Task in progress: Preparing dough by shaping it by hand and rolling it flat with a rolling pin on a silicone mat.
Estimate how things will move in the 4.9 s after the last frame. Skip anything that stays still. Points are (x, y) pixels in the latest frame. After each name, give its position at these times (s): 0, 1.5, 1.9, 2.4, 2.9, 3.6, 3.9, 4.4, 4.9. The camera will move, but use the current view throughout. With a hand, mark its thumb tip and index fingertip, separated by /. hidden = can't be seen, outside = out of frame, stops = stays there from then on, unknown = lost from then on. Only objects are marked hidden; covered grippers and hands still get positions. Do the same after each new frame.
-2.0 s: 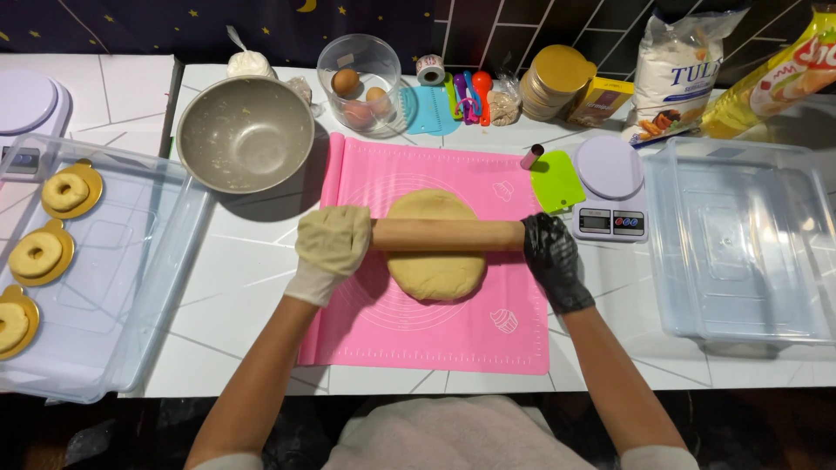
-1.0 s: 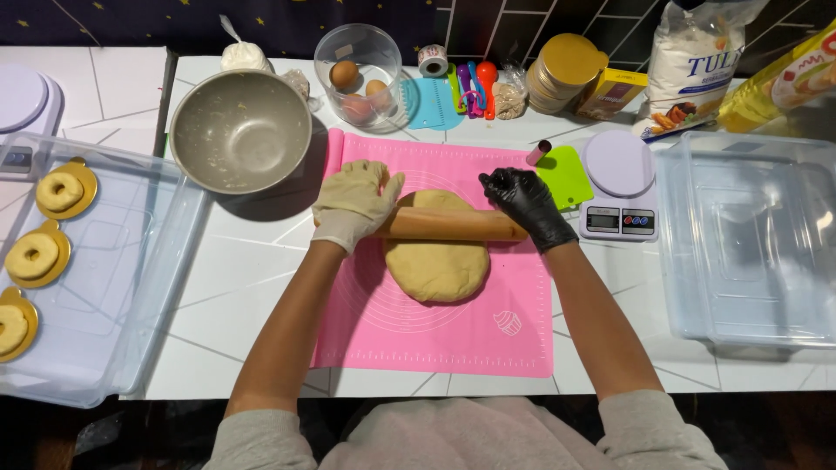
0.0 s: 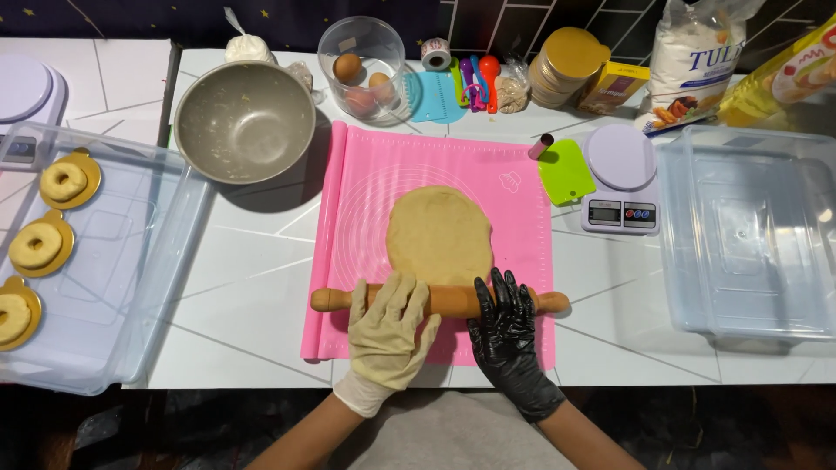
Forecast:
wooden rolling pin: (440, 300) (438, 217) (441, 257) (441, 306) (440, 274) (437, 199) (438, 222) (439, 256) (438, 196)
left hand: (436, 315)/(422, 282) (425, 165)/(404, 153) (435, 243)/(413, 200) (427, 322)/(409, 281) (438, 284)/(415, 228) (431, 143)/(410, 124) (425, 197)/(407, 187) (423, 274)/(418, 241) (425, 172)/(406, 161)
right hand: (476, 314)/(482, 281) (452, 180)/(462, 173) (462, 248)/(473, 214) (465, 321)/(476, 285) (461, 283)/(464, 243) (468, 144)/(478, 149) (464, 197)/(478, 202) (462, 271)/(466, 236) (459, 183)/(460, 164)

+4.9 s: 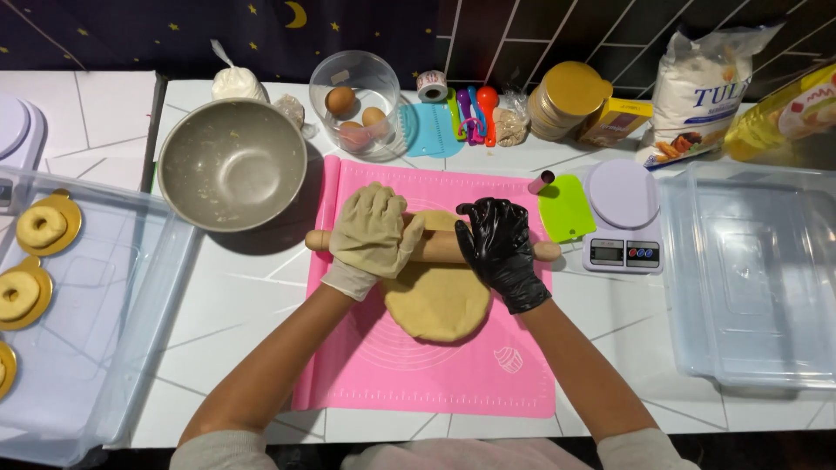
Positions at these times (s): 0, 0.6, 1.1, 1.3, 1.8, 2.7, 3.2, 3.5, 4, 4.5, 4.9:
wooden rolling pin: (434, 245) (434, 217) (434, 283) (434, 260) (436, 204) (433, 253) (434, 299) (434, 338) (434, 366) (430, 296) (431, 259)
left hand: (420, 223)/(400, 210) (418, 167)/(399, 172) (415, 307)/(406, 267) (418, 268)/(406, 229) (410, 161)/(393, 166) (426, 204)/(399, 167) (423, 287)/(390, 241) (419, 345)/(393, 302) (422, 399)/(393, 353) (421, 283)/(390, 227) (414, 212)/(390, 191)
right hand: (456, 231)/(457, 211) (459, 175)/(470, 180) (465, 305)/(468, 269) (461, 267)/(462, 234) (463, 171)/(474, 173) (471, 193)/(468, 180) (455, 272)/(484, 231) (459, 329)/(479, 294) (464, 370)/(481, 334) (463, 267)/(466, 248) (460, 206)/(480, 226)

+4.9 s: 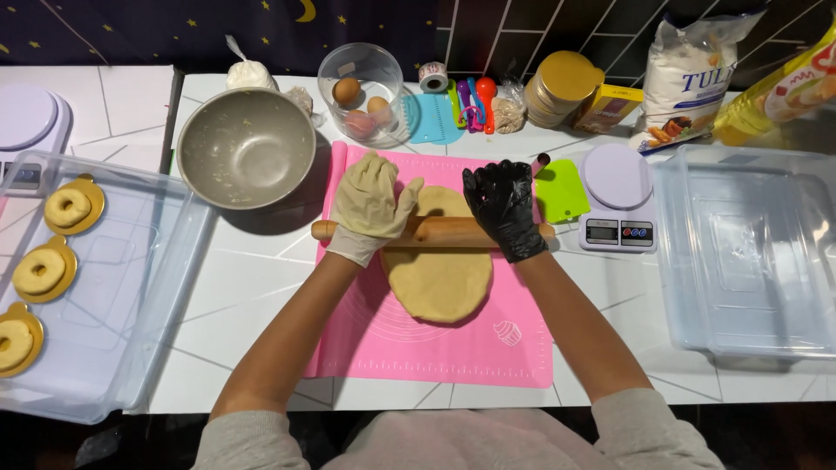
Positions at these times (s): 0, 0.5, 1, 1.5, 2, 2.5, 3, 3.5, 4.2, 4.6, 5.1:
wooden rolling pin: (434, 231) (436, 262) (435, 208) (432, 202) (432, 225) (435, 185) (431, 241) (432, 245) (436, 318) (435, 334) (432, 264)
left hand: (417, 187)/(395, 168) (428, 284)/(409, 245) (424, 185)/(406, 178) (414, 178)/(398, 183) (416, 233)/(404, 207) (411, 154)/(397, 155) (412, 247)/(402, 222) (422, 217)/(385, 177) (420, 329)/(396, 286) (421, 368)/(395, 316) (416, 247)/(400, 202)
right hand: (461, 179)/(480, 198) (465, 282)/(471, 251) (461, 193)/(467, 184) (459, 185)/(470, 183) (461, 232)/(468, 206) (461, 159)/(467, 160) (471, 252)/(469, 228) (452, 206)/(472, 172) (460, 327)/(472, 297) (457, 356)/(471, 320) (461, 249)/(456, 224)

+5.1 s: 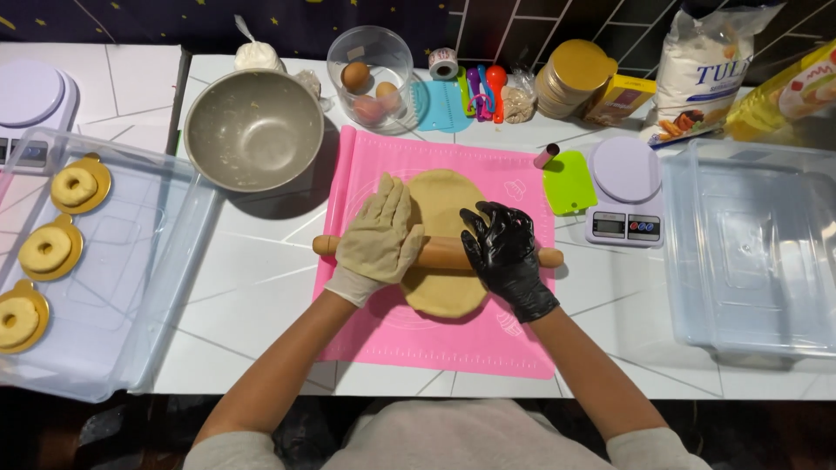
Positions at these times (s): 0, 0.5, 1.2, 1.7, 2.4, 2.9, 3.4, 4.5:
wooden rolling pin: (438, 252) (438, 217) (440, 221) (441, 175) (440, 212) (441, 172) (439, 215) (437, 237)
left hand: (423, 235)/(407, 189) (416, 172)/(400, 175) (428, 222)/(409, 209) (423, 149)/(408, 142) (414, 214)/(404, 203) (419, 137)/(404, 138) (421, 232)/(409, 192) (413, 247)/(407, 219)
right hand: (467, 238)/(463, 214) (465, 175)/(481, 184) (464, 222)/(461, 195) (467, 140)/(477, 137) (469, 209)/(484, 192) (467, 138)/(475, 140) (471, 227)/(474, 200) (516, 163)/(530, 149)

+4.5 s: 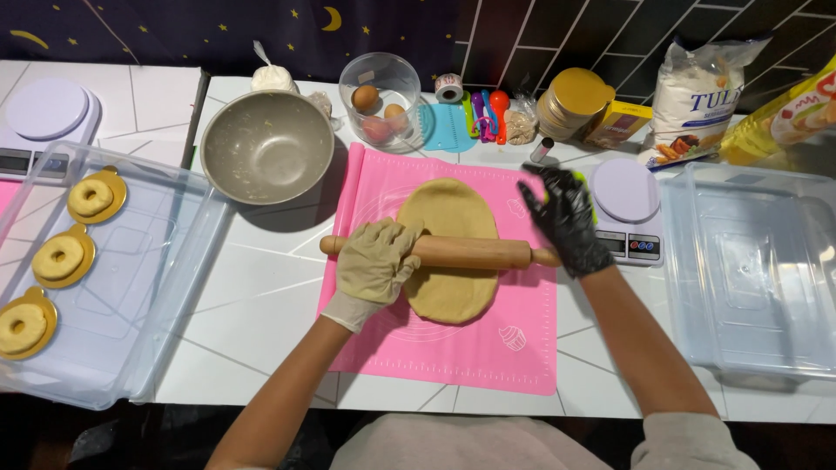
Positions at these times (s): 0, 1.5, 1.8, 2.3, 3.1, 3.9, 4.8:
wooden rolling pin: (441, 252) (447, 248) (448, 216) (448, 234) (450, 191) (446, 225) (449, 185)
left hand: (418, 262)/(413, 234) (428, 238)/(418, 223) (426, 179)/(404, 193) (417, 216)/(405, 221) (424, 149)/(410, 157) (411, 228)/(417, 195) (432, 137)/(416, 147)
right hand: (519, 182)/(533, 169) (466, 251)/(474, 227) (473, 189)/(486, 192) (470, 224)/(475, 215) (472, 163)/(475, 156) (474, 240)/(472, 204) (467, 136)/(478, 140)

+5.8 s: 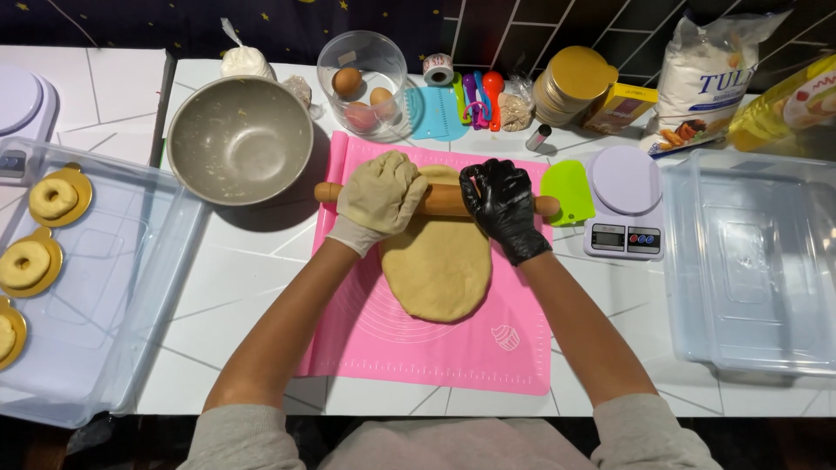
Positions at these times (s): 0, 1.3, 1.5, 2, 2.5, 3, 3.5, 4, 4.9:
wooden rolling pin: (438, 200) (437, 230) (436, 241) (432, 278) (431, 317) (431, 307) (433, 226) (432, 245) (432, 266)
left hand: (423, 188)/(411, 173) (418, 180)/(401, 165) (425, 209)/(394, 165) (415, 279)/(403, 232) (404, 337)/(404, 299) (422, 335)/(406, 280) (414, 177)/(403, 156) (414, 219)/(394, 215) (429, 285)/(425, 240)
right hand: (462, 182)/(468, 175) (474, 174)/(485, 168) (462, 199)/(473, 182) (457, 276)/(457, 246) (459, 332)/(458, 303) (454, 320)/(455, 284) (463, 181)/(466, 172) (459, 215)/(460, 203) (456, 274)/(451, 241)

